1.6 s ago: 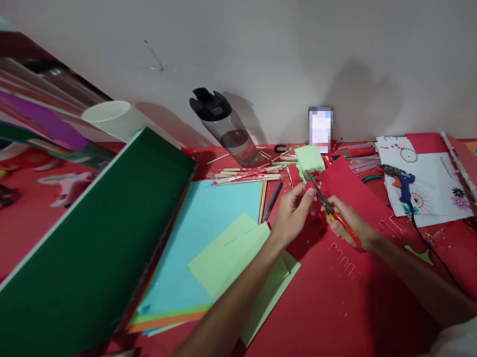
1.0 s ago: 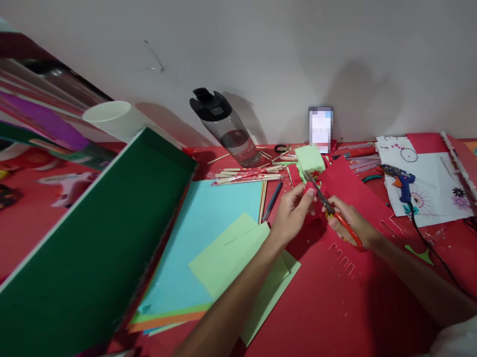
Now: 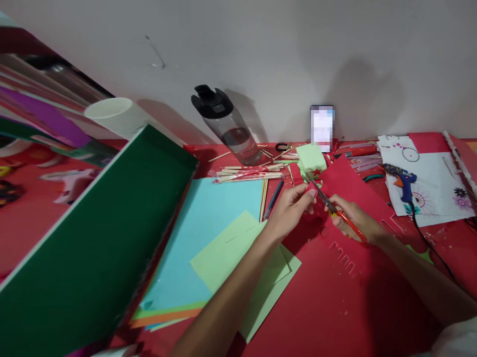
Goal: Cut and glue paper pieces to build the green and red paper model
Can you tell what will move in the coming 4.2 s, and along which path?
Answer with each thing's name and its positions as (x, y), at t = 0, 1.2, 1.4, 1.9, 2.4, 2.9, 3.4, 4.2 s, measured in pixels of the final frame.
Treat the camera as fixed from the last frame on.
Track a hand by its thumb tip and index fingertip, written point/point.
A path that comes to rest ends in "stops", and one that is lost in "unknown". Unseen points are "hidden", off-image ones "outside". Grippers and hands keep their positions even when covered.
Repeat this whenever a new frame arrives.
right hand: (328, 219)/(326, 215) (328, 223)/(324, 216) (331, 226)/(323, 217) (333, 229)/(324, 217) (332, 230)/(324, 218) (328, 223)/(324, 217) (324, 227)/(325, 215) (323, 224)/(328, 216)

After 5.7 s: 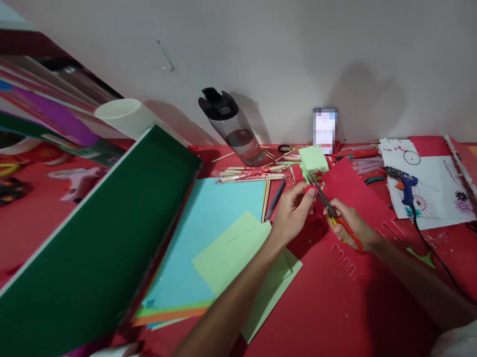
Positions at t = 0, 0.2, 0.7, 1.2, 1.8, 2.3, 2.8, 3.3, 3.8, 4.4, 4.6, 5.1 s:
scissors with red and yellow handles: (329, 208) (330, 209) (330, 209) (331, 209) (332, 210) (332, 209) (332, 210) (338, 204) (370, 188) (369, 182) (369, 188) (383, 201)
red paper sheet with cutouts: (356, 225) (356, 225) (356, 225) (356, 225) (356, 225) (356, 225) (356, 225) (356, 225) (356, 225) (363, 228) (365, 229) (360, 250)
small red paper circle: (310, 188) (310, 188) (310, 189) (310, 188) (311, 190) (310, 190) (311, 191) (310, 189) (305, 193) (323, 208) (323, 223) (306, 205)
left hand: (318, 187)/(312, 203) (318, 187)/(313, 203) (317, 188)/(314, 203) (317, 188)/(313, 203) (317, 190)/(311, 205) (316, 191)/(311, 205) (318, 192)/(311, 206) (314, 187)/(311, 200) (307, 196)/(306, 202) (319, 219)/(326, 222) (321, 227)/(326, 234) (309, 203)/(310, 211)
right hand: (329, 230)/(326, 218) (330, 231)/(326, 219) (327, 226)/(328, 218) (326, 225)/(328, 218) (328, 224)/(328, 218) (326, 223)/(329, 218) (325, 224)/(329, 219) (330, 214)/(333, 211) (359, 192)/(363, 182) (363, 192)/(362, 180) (362, 195)/(361, 185) (375, 215)/(375, 205)

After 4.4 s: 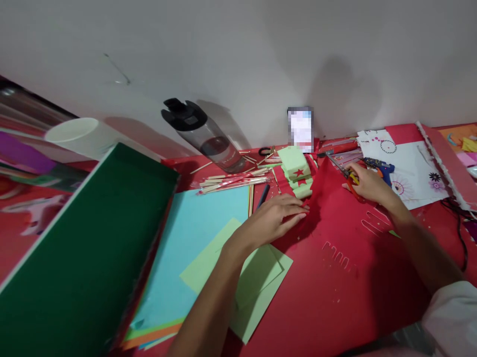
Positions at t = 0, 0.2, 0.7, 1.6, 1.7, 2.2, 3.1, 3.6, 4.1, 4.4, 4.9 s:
scissors with red and yellow handles: (348, 175) (348, 180) (359, 191) (338, 225) stops
red paper sheet with cutouts: (343, 218) (343, 219) (342, 239) (344, 258) stops
small red paper circle: (306, 205) (306, 219) (286, 204) (290, 204) (290, 205) (291, 203) (301, 194) (314, 199) (317, 200) stops
green paper tube: hidden hidden hidden (344, 198) (344, 198) (341, 198) (320, 199) (316, 206) stops
left hand: (303, 216)/(311, 218) (304, 223)/(310, 229) (288, 202)/(292, 210) (292, 204)/(290, 212) (293, 204)/(290, 211) (290, 201)/(290, 206) (297, 195)/(300, 194) (299, 206)/(311, 198) (299, 209)/(314, 201) (306, 208)/(317, 192) (309, 208)/(323, 200)
right hand: (345, 184)/(344, 173) (345, 187)/(343, 178) (356, 205)/(356, 195) (351, 234)/(343, 228) (348, 227)/(340, 221) (345, 198)/(345, 195) (315, 208)/(314, 197) (315, 211)/(306, 202) (314, 211)/(309, 205) (313, 212)/(309, 204) (314, 210)/(316, 209)

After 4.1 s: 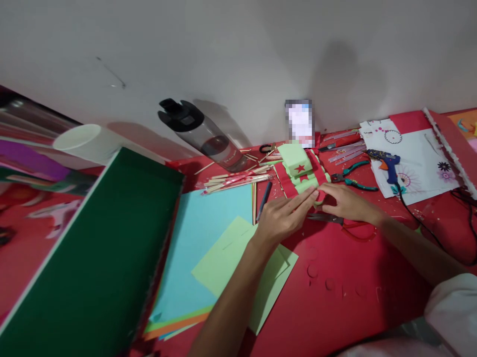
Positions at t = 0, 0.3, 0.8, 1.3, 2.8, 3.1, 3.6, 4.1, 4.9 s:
small red paper circle: (320, 195) (319, 195) (320, 194) hidden (281, 205) (281, 206) (281, 210) (286, 210) (311, 204)
green paper tube: (319, 204) (319, 205) (318, 204) (318, 203) (338, 190) (335, 193) (337, 191) (337, 193) (339, 208)
left hand: (302, 204)/(317, 196) (308, 203)/(319, 187) (312, 203)/(326, 195) (306, 203)/(324, 193) (272, 216)/(280, 211) (273, 217)/(282, 212) (274, 219)/(280, 219) (278, 221)/(279, 221) (313, 206)/(308, 204)
right hand: (317, 206)/(312, 200) (317, 207)/(311, 199) (318, 205)/(319, 204) (317, 204)/(316, 202) (324, 197)/(320, 188) (322, 200)/(317, 192) (324, 198)/(321, 191) (324, 200)/(319, 193) (314, 203)/(316, 200)

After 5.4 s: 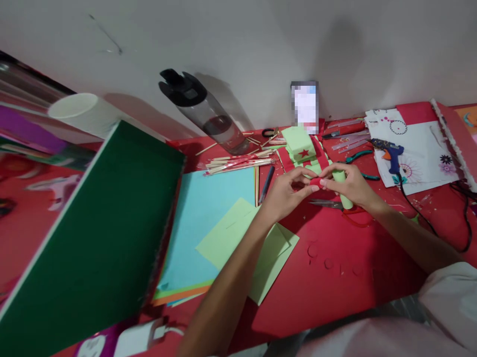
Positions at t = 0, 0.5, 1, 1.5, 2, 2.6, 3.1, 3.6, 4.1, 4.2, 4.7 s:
scissors with red and yellow handles: (341, 206) (341, 206) (341, 206) (341, 206) (341, 206) (341, 206) (359, 201) (385, 191) (385, 205) (392, 206) (391, 200)
red paper sheet with cutouts: (347, 236) (347, 236) (347, 236) (347, 236) (347, 236) (347, 236) (347, 236) (347, 236) (363, 236) (373, 238) (363, 231)
small red paper circle: (316, 183) (317, 182) (318, 181) (319, 179) (320, 179) (302, 196) (306, 218) (322, 215) (341, 211) (342, 214) (311, 203)
green paper tube: (343, 189) (344, 189) (344, 190) (344, 189) (345, 189) (327, 195) (351, 189) (376, 182) (372, 189) (382, 187) (383, 178)
left hand: (320, 186)/(316, 179) (316, 185)/(319, 174) (320, 188)/(321, 174) (318, 184)/(320, 173) (317, 183)/(320, 174) (305, 198)/(301, 200) (308, 216)/(304, 219) (315, 210)/(318, 212) (344, 211)/(335, 213) (344, 207)/(331, 211) (311, 203)/(308, 207)
right hand: (319, 182)/(320, 179) (319, 181)/(321, 177) (319, 180)/(321, 176) (320, 178)/(322, 175) (320, 176)/(323, 174) (322, 207)/(320, 199) (351, 202)/(348, 199) (370, 188)/(371, 187) (364, 210)/(369, 206) (378, 211)/(379, 207) (375, 200)/(376, 200)

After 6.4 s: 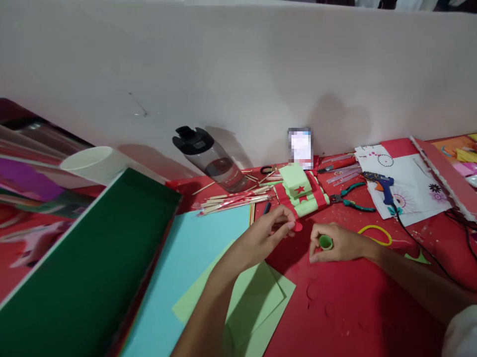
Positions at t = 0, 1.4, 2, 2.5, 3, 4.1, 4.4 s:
small red paper circle: (297, 226) (316, 226) (280, 227) (285, 228) hidden hidden hidden
green paper tube: (326, 242) (320, 229) (316, 232) (316, 232) (316, 233) (310, 226) (311, 225)
blue hot glue gun: (382, 182) (382, 182) (382, 182) (382, 182) (382, 182) (353, 194) (350, 203)
left hand: (295, 221)/(294, 227) (303, 233)/(314, 231) (267, 231)/(271, 233) (277, 230)/(278, 231) (317, 244)/(317, 223) (317, 232)/(315, 220) (317, 231)/(315, 220)
right hand: (309, 264)/(317, 250) (310, 243)/(307, 227) (314, 244)/(309, 230) (332, 231)/(323, 213) (378, 192)/(395, 199) (349, 208)/(348, 204) (343, 210)/(347, 211)

